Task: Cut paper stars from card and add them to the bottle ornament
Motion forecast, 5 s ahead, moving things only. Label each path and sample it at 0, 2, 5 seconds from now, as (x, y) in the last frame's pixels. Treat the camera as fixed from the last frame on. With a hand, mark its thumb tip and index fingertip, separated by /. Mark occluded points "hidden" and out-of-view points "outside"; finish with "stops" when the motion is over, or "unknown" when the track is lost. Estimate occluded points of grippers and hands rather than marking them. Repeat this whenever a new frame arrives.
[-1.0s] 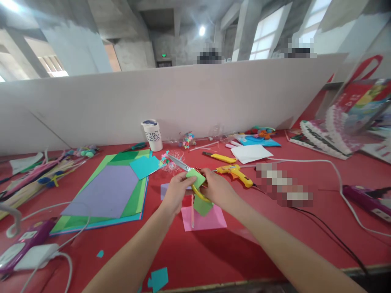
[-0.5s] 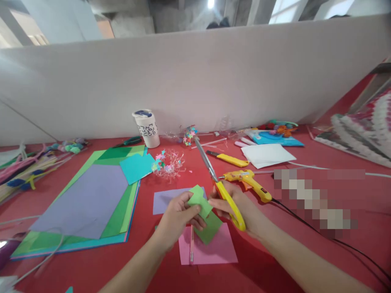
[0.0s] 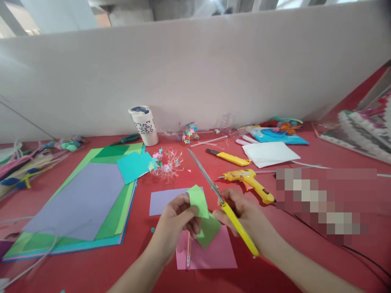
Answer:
small light green card piece: (198, 201) (177, 194) (182, 197)
left hand: (200, 207)/(199, 208) (181, 197)/(178, 203) (181, 194)/(180, 202)

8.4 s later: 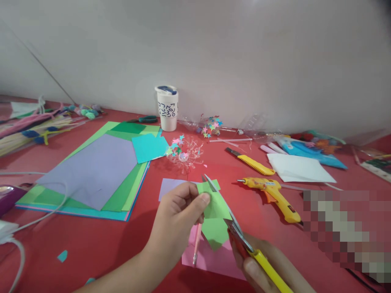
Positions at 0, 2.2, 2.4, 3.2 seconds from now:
small light green card piece: (213, 200) (198, 183) (199, 184) (201, 187)
left hand: (210, 194)/(203, 210) (198, 187)/(199, 194) (200, 189)/(200, 195) (205, 189)/(206, 197)

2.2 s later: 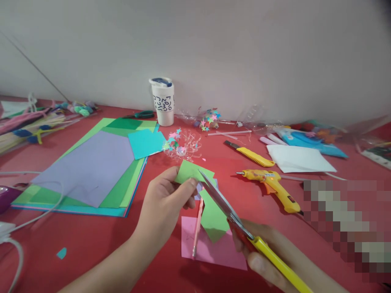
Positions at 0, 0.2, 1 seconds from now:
left hand: (195, 180)/(196, 187) (197, 182)/(197, 189) (202, 182)/(203, 190)

